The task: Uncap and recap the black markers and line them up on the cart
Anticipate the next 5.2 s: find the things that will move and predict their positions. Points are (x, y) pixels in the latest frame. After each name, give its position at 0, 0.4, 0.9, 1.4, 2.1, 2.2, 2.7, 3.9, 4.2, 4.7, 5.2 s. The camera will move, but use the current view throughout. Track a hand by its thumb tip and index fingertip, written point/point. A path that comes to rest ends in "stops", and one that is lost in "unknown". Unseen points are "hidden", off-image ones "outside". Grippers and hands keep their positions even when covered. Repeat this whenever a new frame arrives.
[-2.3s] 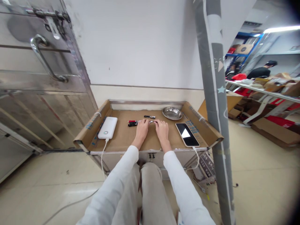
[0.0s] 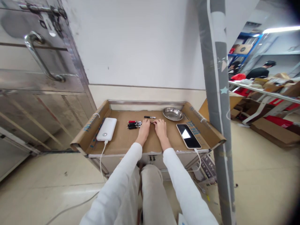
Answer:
black marker: (150, 117) (150, 117) (150, 119) (151, 122) (134, 130) (133, 130) (133, 131) (133, 131) (139, 128) (150, 124) (152, 122)
left hand: (149, 123)/(150, 123) (150, 122)/(153, 119) (154, 126)/(154, 125) (149, 123)/(149, 122) (135, 130)/(135, 127) (136, 130)/(135, 127) (148, 129)/(151, 129) (149, 130)/(151, 131) (138, 131)/(138, 127) (147, 124)/(148, 124) (151, 120)/(148, 116)

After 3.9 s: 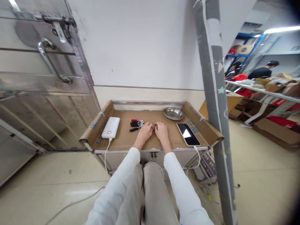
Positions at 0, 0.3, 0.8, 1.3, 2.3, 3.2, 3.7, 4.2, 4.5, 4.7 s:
black marker: (135, 129) (141, 127) (151, 123) (154, 120) stops
black marker: (136, 126) (136, 126) (136, 126) (136, 126) (136, 126) (136, 126) (143, 125) (150, 124) (149, 121) (149, 122)
left hand: (151, 128)/(153, 130) (140, 129)/(140, 126) (149, 123)/(150, 123) (153, 119)/(150, 115) (149, 124)/(152, 122) (149, 122)/(149, 123) (140, 125)/(140, 123) (151, 125)/(150, 122) (149, 121)/(146, 119) (149, 121)/(146, 118)
right hand: (157, 127)/(155, 126) (157, 126)/(155, 125) (157, 116)/(152, 120) (156, 119)/(156, 120) (155, 125)/(154, 125) (159, 124)/(155, 124) (159, 124)/(155, 124) (154, 125)/(151, 122) stops

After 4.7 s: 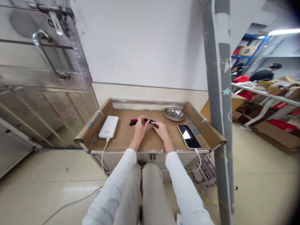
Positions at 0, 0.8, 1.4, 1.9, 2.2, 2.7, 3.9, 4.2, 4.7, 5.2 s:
black marker: (134, 124) (134, 124) (134, 124) (134, 124) (134, 124) (134, 124) (149, 124) (151, 124) stops
left hand: (148, 121)/(146, 118) (145, 119)/(144, 117) (150, 124)/(150, 124) (147, 124)/(150, 123) (150, 126)/(151, 126) (148, 124)/(148, 124) (151, 125)/(150, 121) (151, 123)/(148, 119) (150, 123)/(150, 119) (152, 124)/(154, 118)
right hand: (153, 126)/(150, 123) (153, 125)/(151, 124) (160, 121)/(158, 121) (154, 124)/(152, 124) (154, 125)/(151, 124) (155, 125)/(154, 122) (154, 126)/(150, 124) (152, 127)/(150, 125) (156, 128)/(150, 123) (156, 128)/(151, 125)

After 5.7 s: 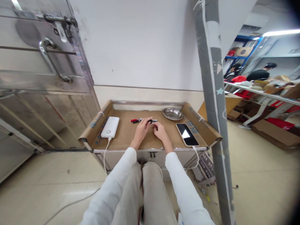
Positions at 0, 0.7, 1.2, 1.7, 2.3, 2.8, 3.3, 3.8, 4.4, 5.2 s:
black marker: (137, 122) (137, 122) (137, 122) (137, 122) (137, 122) (137, 122) (138, 122) (139, 121) (149, 123) (147, 122)
left hand: (150, 124)/(153, 119) (149, 123)/(149, 117) (147, 121)/(145, 117) (151, 128)/(151, 127) (147, 125)/(149, 124) (148, 126)/(149, 126) (141, 124)/(140, 120) (138, 123)/(136, 122) (150, 123)/(149, 119) (143, 120)/(142, 117)

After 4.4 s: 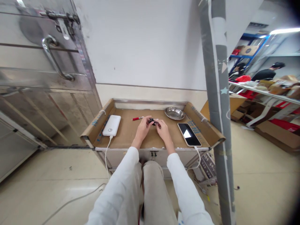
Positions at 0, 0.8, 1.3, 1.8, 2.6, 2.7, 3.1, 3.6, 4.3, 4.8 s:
red marker: (138, 118) (138, 118) (138, 118) (138, 118) (138, 118) (138, 118) (138, 118) (138, 118) (141, 119) (154, 123)
left hand: (152, 122)/(151, 118) (145, 118)/(144, 116) (145, 119)/(144, 117) (145, 119)/(144, 118) (149, 125)/(151, 124) (150, 125)/(152, 124) (150, 126)/(151, 126) (148, 124)/(150, 123) (140, 122)/(142, 121) (152, 122)/(153, 117)

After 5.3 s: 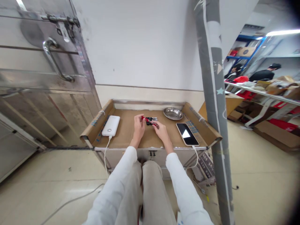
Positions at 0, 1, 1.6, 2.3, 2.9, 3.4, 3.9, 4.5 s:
red marker: (149, 121) (152, 126) stops
left hand: (144, 119)/(143, 116) (149, 126)/(149, 126) (149, 126)/(150, 126) (138, 123)/(139, 122) (140, 123)/(141, 122) (148, 127)/(150, 126) (150, 125)/(150, 124) (151, 122)/(153, 122)
right hand: (154, 125)/(152, 122) (154, 126)/(153, 126) (156, 126)/(155, 127) (162, 125)/(161, 124) (161, 125)/(160, 124) (157, 126)/(155, 126) (155, 126)/(154, 126) (157, 122)/(154, 122)

